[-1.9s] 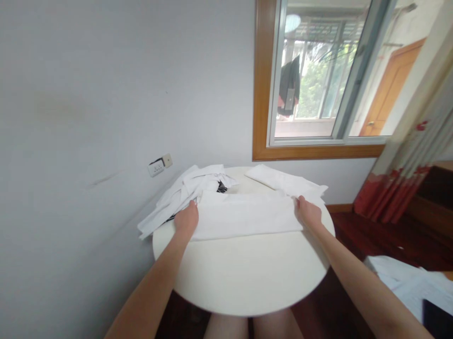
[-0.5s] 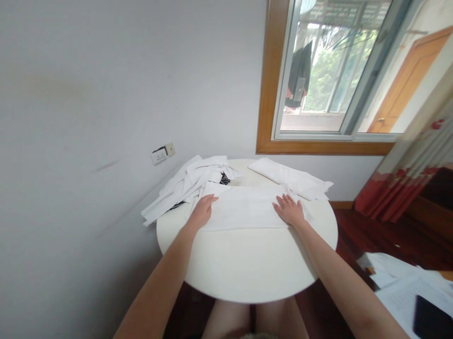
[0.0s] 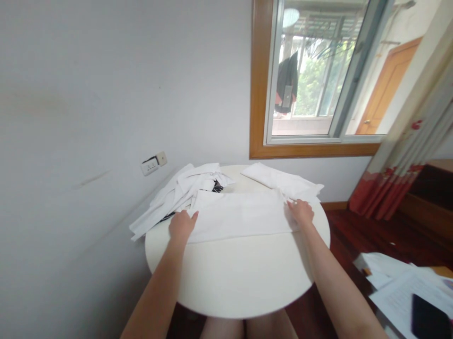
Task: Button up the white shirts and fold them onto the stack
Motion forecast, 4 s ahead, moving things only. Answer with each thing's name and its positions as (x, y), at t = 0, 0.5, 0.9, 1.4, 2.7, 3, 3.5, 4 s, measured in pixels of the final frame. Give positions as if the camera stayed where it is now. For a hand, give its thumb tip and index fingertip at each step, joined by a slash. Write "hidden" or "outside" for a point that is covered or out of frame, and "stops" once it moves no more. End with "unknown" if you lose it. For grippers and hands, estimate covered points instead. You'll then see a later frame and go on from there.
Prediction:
folded white shirt: (242, 215) (237, 217) (246, 225) (309, 249) hidden (286, 182) stops
white collared button shirt: (173, 196) (173, 196) (173, 196) (173, 196) (173, 196) (173, 196) (174, 190) (185, 158)
right hand: (289, 202)/(296, 204) (284, 203)/(289, 198) (292, 201)/(293, 195) (363, 210)/(352, 201) unknown

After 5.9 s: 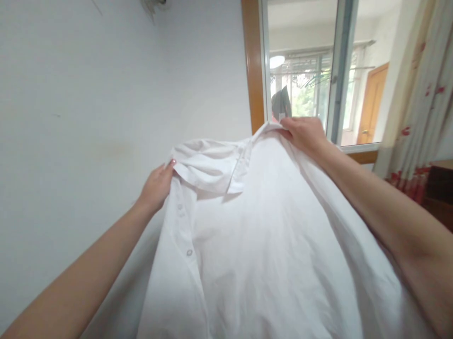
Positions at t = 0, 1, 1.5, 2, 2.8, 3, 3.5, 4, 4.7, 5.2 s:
white collared button shirt: (265, 250) (260, 259) (257, 251) (260, 249) (252, 252) (253, 259) (258, 253) (258, 256) (253, 251) (252, 248)
left hand: (175, 161)/(181, 169) (225, 235)/(221, 236) (212, 243)/(210, 240) (224, 245)/(218, 261) (202, 219)/(198, 223) (206, 225)/(203, 226) (213, 253)/(205, 241) (192, 248)/(193, 251) (167, 236)/(166, 236) (249, 218)/(252, 217)
right hand: (278, 131)/(284, 131) (259, 216)/(259, 209) (252, 211)/(253, 205) (247, 210)/(248, 213) (251, 190)/(253, 191) (250, 198)/(250, 199) (235, 256)/(226, 250) (233, 250)/(227, 248) (289, 257)/(277, 257) (279, 266)/(265, 265)

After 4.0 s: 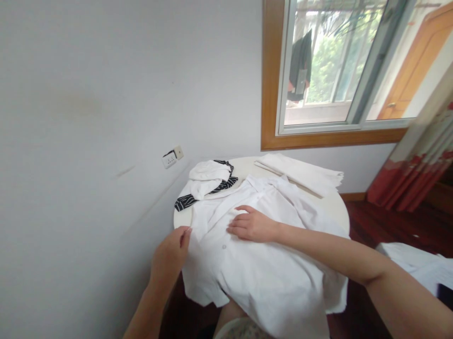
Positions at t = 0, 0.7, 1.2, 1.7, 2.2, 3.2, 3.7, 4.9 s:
white collared button shirt: (269, 252) (263, 249) (260, 245) (257, 243) (261, 243) (258, 249) (261, 246) (255, 248)
left hand: (188, 231)/(189, 232) (158, 214)/(158, 214) (254, 199)/(257, 197) (251, 202)/(252, 194) (244, 202)/(247, 196) (244, 203)/(246, 197) (261, 186)/(254, 190) (251, 188)/(250, 190)
right hand: (236, 236)/(228, 233) (301, 249)/(287, 247) (291, 260)/(275, 258) (301, 269)/(283, 268) (295, 187)/(299, 190) (255, 197)/(254, 195) (283, 205)/(283, 206) unknown

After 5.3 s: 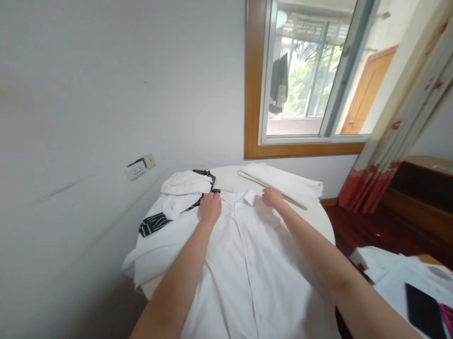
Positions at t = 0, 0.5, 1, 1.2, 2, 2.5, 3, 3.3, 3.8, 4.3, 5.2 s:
white collared button shirt: (244, 268) (243, 266) (242, 255) (243, 256) (244, 258) stops
left hand: (220, 197)/(219, 195) (224, 203)/(216, 201) (212, 196)/(213, 199) (211, 198)/(212, 199) (215, 199)/(215, 199) (215, 197)/(213, 206) (216, 199)/(216, 203) (218, 200)/(216, 202) (219, 200)/(216, 204) (216, 199)/(218, 196) (219, 200)/(220, 199)
right hand: (264, 194)/(263, 194) (255, 198)/(256, 197) (255, 198)/(254, 200) (255, 196)/(253, 197) (255, 194)/(253, 198) (254, 196)/(253, 198) (254, 197)/(252, 198) (254, 198)/(253, 201) (254, 198)/(253, 202) (255, 198)/(252, 196) (255, 198)/(255, 202)

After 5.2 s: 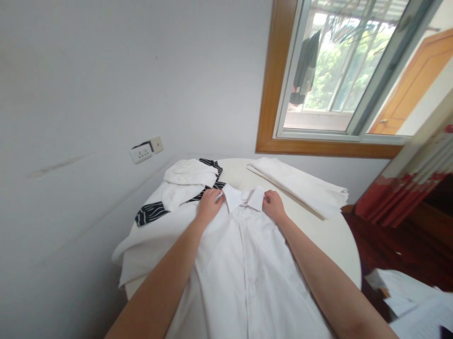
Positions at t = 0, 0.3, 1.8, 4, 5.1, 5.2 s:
white collared button shirt: (244, 266) (244, 267) hidden hidden (250, 300) (250, 300)

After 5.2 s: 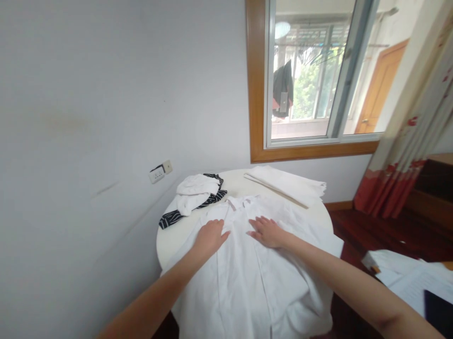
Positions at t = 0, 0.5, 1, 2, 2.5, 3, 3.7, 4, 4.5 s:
white collared button shirt: (251, 269) (250, 272) (249, 271) (255, 270) (253, 264) (251, 255) stops
left hand: (229, 232)/(223, 230) (226, 227)/(227, 229) (253, 229)/(250, 232) outside/(289, 330) (238, 222)/(245, 220) (240, 206)/(243, 202) (237, 204)/(238, 203) (239, 205)/(240, 204) (239, 202)/(240, 200)
right hand: (250, 233)/(250, 221) (249, 236)/(250, 223) (254, 233)/(251, 224) (246, 209)/(247, 209) (244, 199)/(244, 198) (245, 199)/(244, 202) (251, 203)/(246, 201) stops

